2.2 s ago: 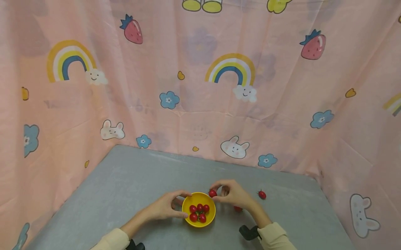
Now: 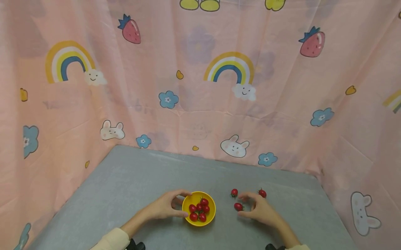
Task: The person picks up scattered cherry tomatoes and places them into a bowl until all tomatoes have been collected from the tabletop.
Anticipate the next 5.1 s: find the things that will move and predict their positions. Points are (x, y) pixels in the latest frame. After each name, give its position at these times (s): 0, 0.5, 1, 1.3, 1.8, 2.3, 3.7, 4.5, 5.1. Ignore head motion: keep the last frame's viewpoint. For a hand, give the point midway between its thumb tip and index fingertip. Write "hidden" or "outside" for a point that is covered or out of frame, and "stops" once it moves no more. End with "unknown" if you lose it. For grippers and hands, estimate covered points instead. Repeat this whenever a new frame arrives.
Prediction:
red cherry tomato: (238, 206) (238, 207) (239, 202) (238, 197) (229, 193) (219, 190) (194, 202) stops
right hand: (243, 204) (242, 206) (242, 202) (241, 197) (234, 193) (223, 191) (210, 192) (234, 192) (259, 189)

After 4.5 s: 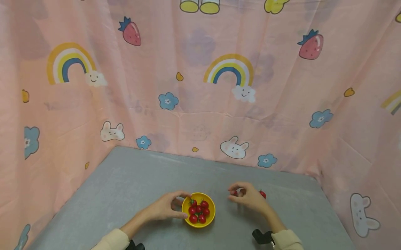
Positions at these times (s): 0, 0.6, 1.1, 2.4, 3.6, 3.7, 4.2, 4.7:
red cherry tomato: (263, 194) (263, 194) (263, 194) (262, 193) (240, 190) (237, 189) (226, 192) (220, 196)
right hand: (234, 193) (259, 191) (264, 191) (265, 192) (244, 190) (241, 190) (231, 193) (225, 196)

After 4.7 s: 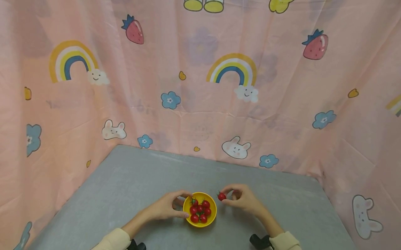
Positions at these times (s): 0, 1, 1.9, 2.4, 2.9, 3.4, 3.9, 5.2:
red cherry tomato: (222, 197) (211, 207) stops
red cherry tomato: (236, 194) (236, 194) (236, 194) (236, 193) (237, 193) (239, 194) (232, 192) (204, 193)
right hand: (227, 196) (227, 199) (241, 195) (240, 194) (241, 193) (243, 194) (237, 193) (210, 194)

